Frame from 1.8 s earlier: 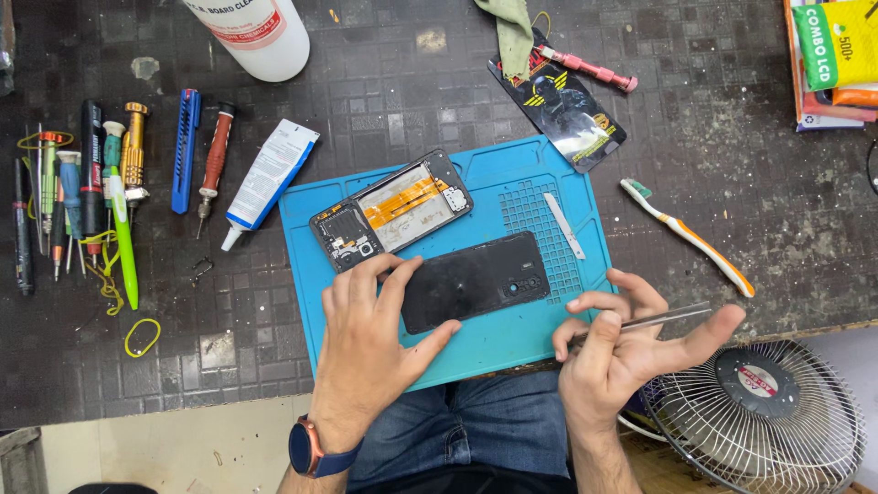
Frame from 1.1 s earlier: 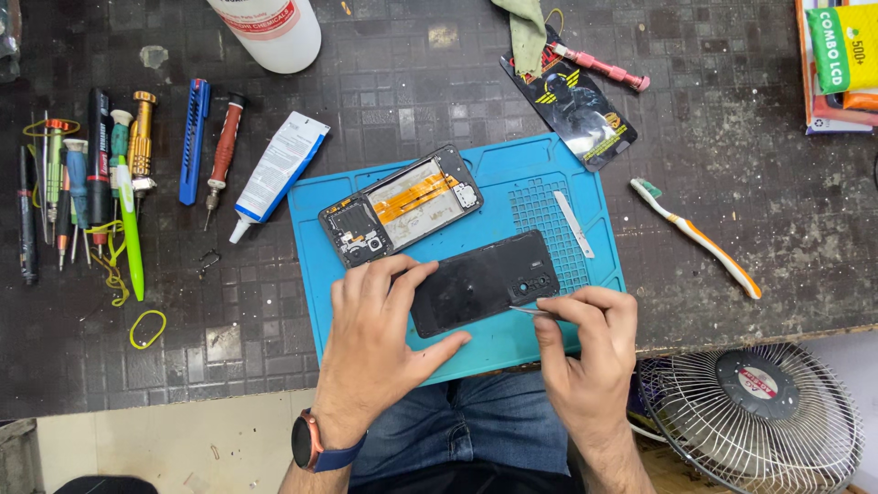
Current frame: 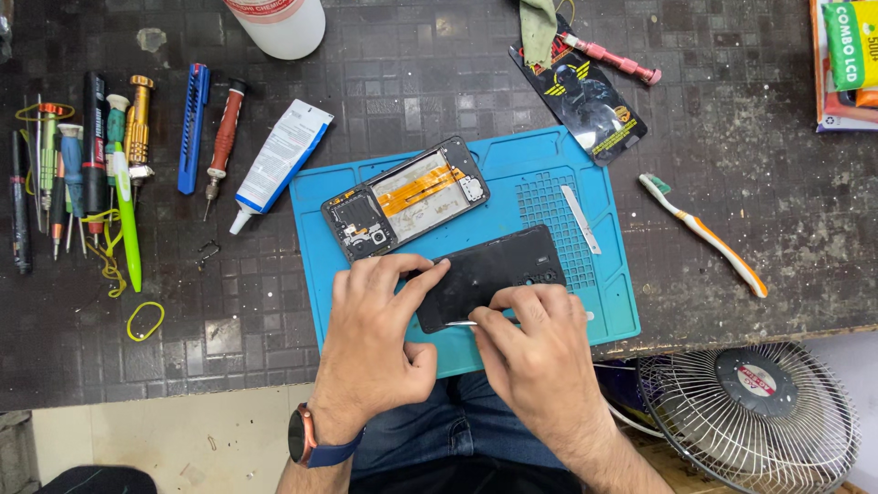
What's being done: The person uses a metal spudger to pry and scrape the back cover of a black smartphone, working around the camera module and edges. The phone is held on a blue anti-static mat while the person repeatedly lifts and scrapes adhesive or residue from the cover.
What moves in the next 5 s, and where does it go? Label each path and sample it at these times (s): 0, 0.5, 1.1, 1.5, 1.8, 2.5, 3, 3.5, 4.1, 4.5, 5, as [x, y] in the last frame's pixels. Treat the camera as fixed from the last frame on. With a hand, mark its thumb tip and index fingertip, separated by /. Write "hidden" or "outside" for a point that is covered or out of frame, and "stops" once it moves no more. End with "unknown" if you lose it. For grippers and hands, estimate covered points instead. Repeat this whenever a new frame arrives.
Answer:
black phone back cover: [487, 277] [488, 275] [488, 274] [487, 274] [489, 275] [494, 271] [499, 289] [505, 304] [493, 326] [488, 344] [505, 343]
metal tweezers: [473, 324] [462, 325] [452, 328] [441, 331] [452, 332] [589, 317] [615, 326] [586, 341] [556, 357] [531, 366] [551, 350]
left hand: [412, 348]/[441, 266] [409, 341]/[441, 267] [406, 337]/[441, 266] [404, 338]/[440, 265] [406, 337]/[443, 262] [464, 318]/[433, 241] [465, 322]/[443, 273] [442, 299]/[440, 280] [445, 282]/[444, 277] [451, 284]/[451, 290] [452, 288]/[448, 295]
right hand: [478, 333]/[478, 312] [471, 331]/[466, 314] [460, 336]/[456, 318] [449, 339]/[445, 323] [454, 337]/[451, 322] [567, 314]/[567, 298] [567, 305]/[599, 267] [567, 310]/[563, 317] [525, 361]/[559, 366] [503, 369]/[525, 367] [528, 353]/[533, 362]

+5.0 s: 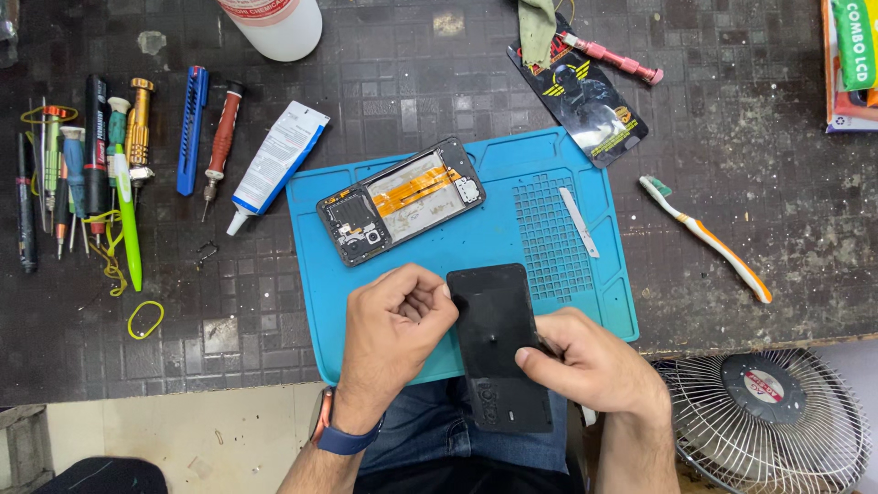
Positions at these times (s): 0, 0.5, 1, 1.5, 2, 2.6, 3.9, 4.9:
black phone back cover: [498, 347] [510, 344] [501, 349] [493, 343] [495, 341] [496, 342] [505, 342] [604, 312]
metal tweezers: [548, 354] [560, 337] [547, 345] [541, 343] hidden hidden hidden [610, 336]
left hand: [445, 292]/[441, 298] [438, 276]/[438, 290] [454, 290]/[451, 296] [442, 287]/[438, 296] [435, 287]/[438, 301] [451, 296]/[446, 298] [364, 280]/[378, 302] [328, 284]/[349, 322]
right hand: [522, 358]/[528, 367] [535, 354]/[522, 362] [529, 366]/[533, 372] [518, 359]/[535, 367] [523, 355]/[522, 362] [519, 355]/[535, 364] [531, 355]/[523, 359] [608, 341]/[637, 319]

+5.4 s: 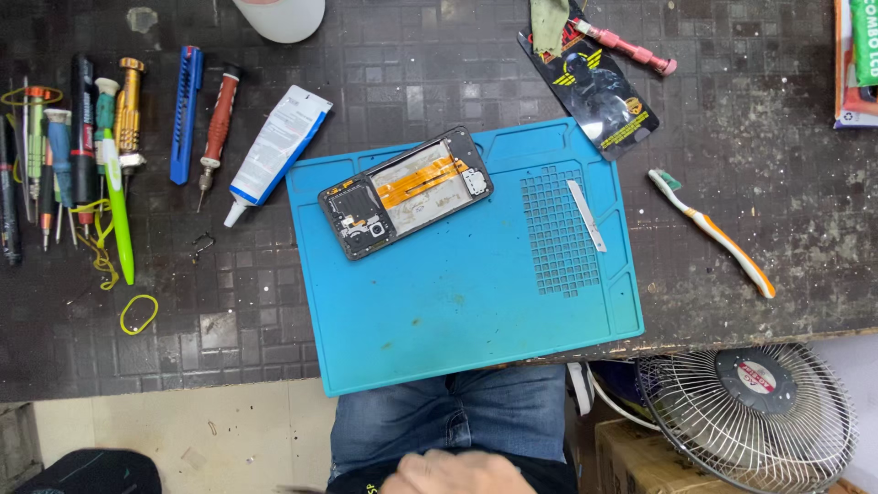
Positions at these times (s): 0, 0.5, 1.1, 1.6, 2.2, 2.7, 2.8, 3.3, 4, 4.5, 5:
black phone back cover: [560, 357] [499, 412] [506, 313] [510, 310] [506, 303] [507, 304] [507, 305] [508, 308] [520, 294] [503, 298] [498, 298]
metal tweezers: [577, 405] [496, 468] [697, 303] [696, 222] stops
thin metal scraper blade: [587, 215] [587, 215] [587, 215] [587, 215] [582, 206] [577, 207] [574, 210] [576, 212] [645, 226] [585, 254] [527, 282]
left hand: outside [451, 469]/[468, 433] [485, 355]/[468, 285] [490, 357]/[473, 281] [461, 330]/[472, 261] [492, 352]/[471, 272] [490, 352]/[467, 277] [497, 358]/[475, 269] [487, 262]/[536, 267] [526, 251]/[547, 215] [517, 276]/[537, 193]
right hand: [407, 476]/[422, 483] [515, 442]/[495, 404] [653, 318]/[648, 282] [604, 254]/[614, 222] [586, 224]/[605, 214] [584, 224]/[598, 226] [583, 227]/[598, 229] [586, 230]/[597, 226] [642, 230]/[645, 214] [597, 263]/[599, 254] [547, 296]/[540, 281]

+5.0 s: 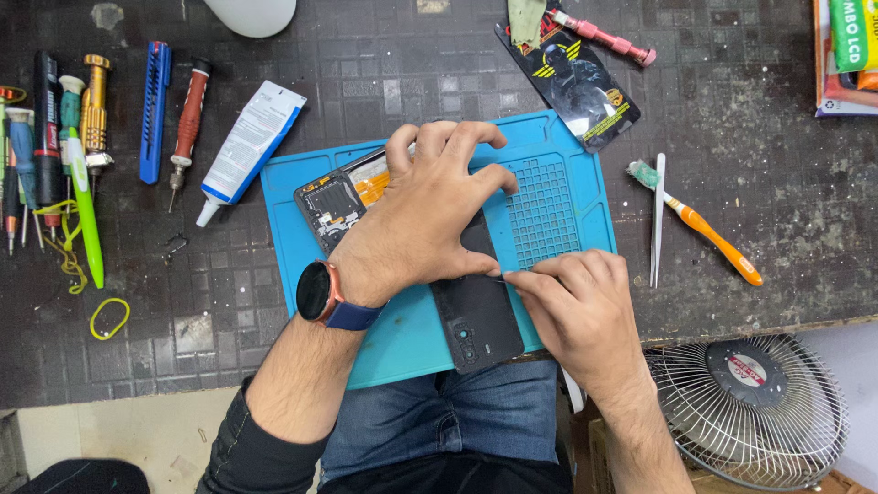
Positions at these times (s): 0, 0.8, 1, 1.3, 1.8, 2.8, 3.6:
thin metal scraper blade: [502, 279] [508, 286] [509, 295] [509, 286] [511, 292] [515, 305] [512, 302]
left hand: [492, 273]/[508, 189] [491, 280]/[507, 172] stops
right hand: [522, 293]/[514, 277] [534, 299]/[519, 280] [539, 306]/[520, 290] [538, 298]/[521, 282] [545, 304]/[524, 287] [544, 309]/[527, 296] [543, 311]/[525, 299]

